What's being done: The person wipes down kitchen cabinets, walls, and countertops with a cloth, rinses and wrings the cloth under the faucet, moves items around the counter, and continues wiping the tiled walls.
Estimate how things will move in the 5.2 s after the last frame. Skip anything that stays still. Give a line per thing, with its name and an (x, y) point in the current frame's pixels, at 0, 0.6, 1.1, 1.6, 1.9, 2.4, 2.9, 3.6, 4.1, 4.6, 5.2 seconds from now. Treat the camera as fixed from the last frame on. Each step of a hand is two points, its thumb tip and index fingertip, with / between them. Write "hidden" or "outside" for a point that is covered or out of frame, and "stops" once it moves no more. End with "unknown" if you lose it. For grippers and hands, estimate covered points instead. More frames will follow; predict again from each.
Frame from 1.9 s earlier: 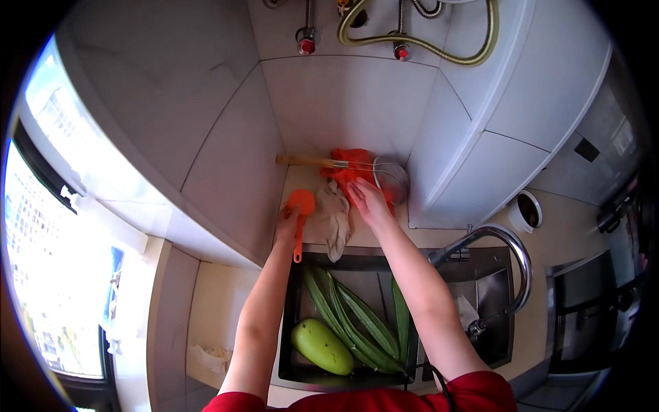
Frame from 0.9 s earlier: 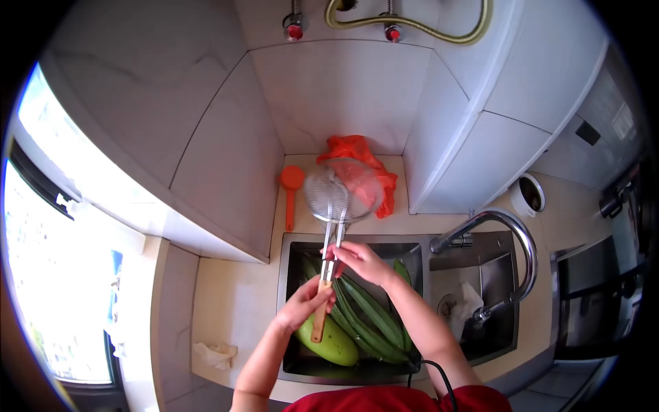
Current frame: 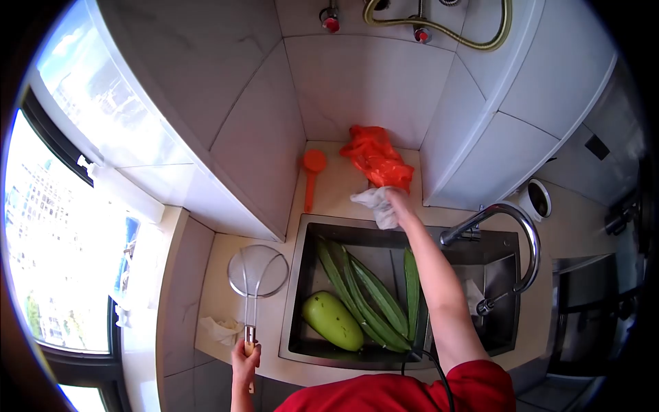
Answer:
wire mesh strainer with wooden handle: (252, 299) (232, 285) stops
white cleaning cloth: (377, 204) (354, 172) (346, 193) (365, 197) (394, 208) (430, 282) (525, 354) (514, 354) (420, 229) (300, 59) (371, 142)
red plastic bag: (378, 160) (378, 160) (378, 160) (378, 160) (382, 164) (362, 188) (476, 344) (466, 321) (442, 322) stops
left hand: (260, 347)/(257, 346) (244, 325)/(242, 324) (243, 324)/(225, 314) (402, 184)/(377, 158) (367, 167)/(361, 156) (333, 153)/(345, 151) (474, 304)/(482, 301) (456, 333)/(463, 318) (320, 226)/(314, 206) (306, 202)/(305, 187) (305, 210)/(306, 194)
right hand: (385, 194)/(380, 193) (363, 172)/(361, 158) (344, 208)/(339, 197) (357, 206)/(356, 194) (373, 222)/(370, 209) (420, 272)/(413, 265) (527, 347)/(524, 336) (511, 338)/(505, 329) (421, 213)/(423, 192) (304, 73)/(297, 59) (375, 156)/(373, 151)

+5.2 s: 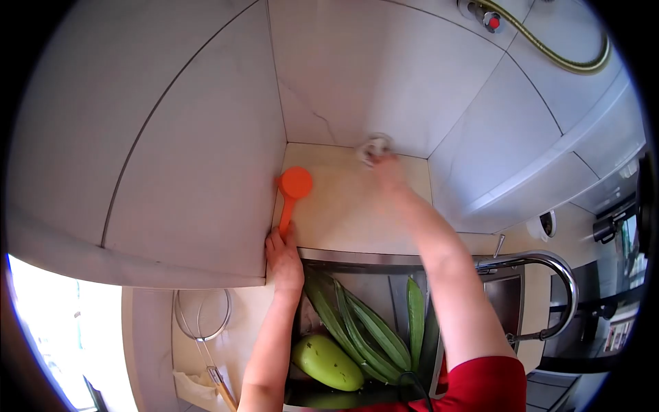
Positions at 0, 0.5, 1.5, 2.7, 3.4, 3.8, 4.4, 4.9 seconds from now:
white cleaning cloth: (375, 149) (403, 158) (436, 129) (388, 237) (479, 66) (435, 142) (417, 158) (422, 154)
left hand: (290, 245)/(290, 223) (289, 247)/(290, 222) (289, 245)/(291, 223) (345, 245)/(331, 232) (471, 86)/(477, 73) (440, 151)/(427, 140) (413, 169)/(422, 161) (416, 165)/(426, 157)
right hand: (375, 165)/(372, 158) (398, 167)/(398, 161) (450, 130)/(454, 123) (390, 244)/(388, 228) (451, 342)/(446, 334) (464, 342)/(459, 336) (482, 352)/(479, 345) (464, 351)/(460, 344)

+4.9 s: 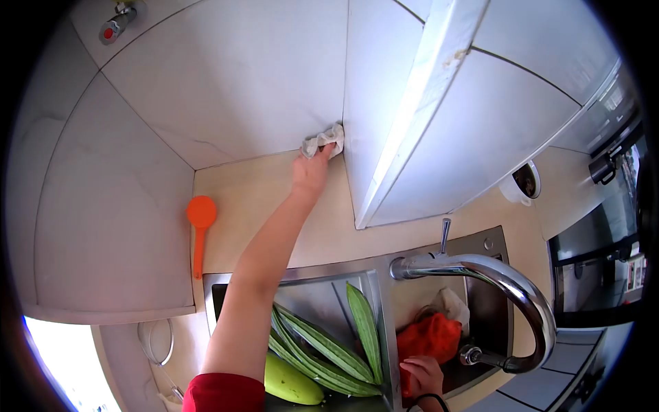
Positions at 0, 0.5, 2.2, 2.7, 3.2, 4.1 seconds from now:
white cleaning cloth: (324, 142) (308, 151) (306, 154) (304, 154) (307, 153) (298, 172)
left hand: (320, 157)/(332, 144) (323, 137)/(314, 144) (337, 130)/(311, 135) (332, 128)/(310, 135) (324, 124)/(310, 135) (283, 203)/(287, 181)
right hand: (414, 370)/(404, 364) (364, 335)/(354, 325) (372, 328)/(366, 320) (373, 328)/(365, 320) (373, 328)/(365, 321) (313, 168)/(318, 146)

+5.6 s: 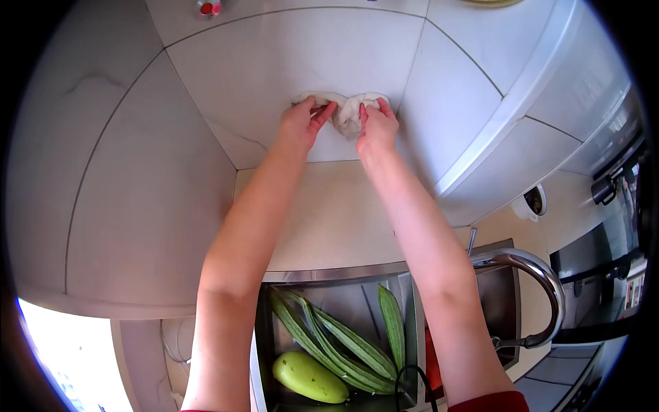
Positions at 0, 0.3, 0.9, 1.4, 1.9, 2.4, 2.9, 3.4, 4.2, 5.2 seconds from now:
white cleaning cloth: (347, 111) (328, 61) (324, 132) (211, 53) (246, 117) (170, 17) (260, 113) (383, 24) (428, 106) (476, 104)
left hand: (312, 99)/(318, 99) (281, 51)/(288, 52) (292, 124)/(292, 124) (188, 56)/(184, 58) (233, 121)/(226, 113) (159, 41)/(145, 22) (247, 130)/(235, 104) (363, 52)/(365, 18) (391, 80)/(420, 90) (492, 123)/(510, 100)
right hand: (369, 105)/(377, 99) (361, 45)/(367, 37) (340, 126)/(343, 121) (222, 55)/(217, 38) (260, 133)/(247, 116) (177, 52)/(165, 29) (274, 129)/(258, 106) (373, 45)/(389, 15) (498, 163)/(524, 98) unknown

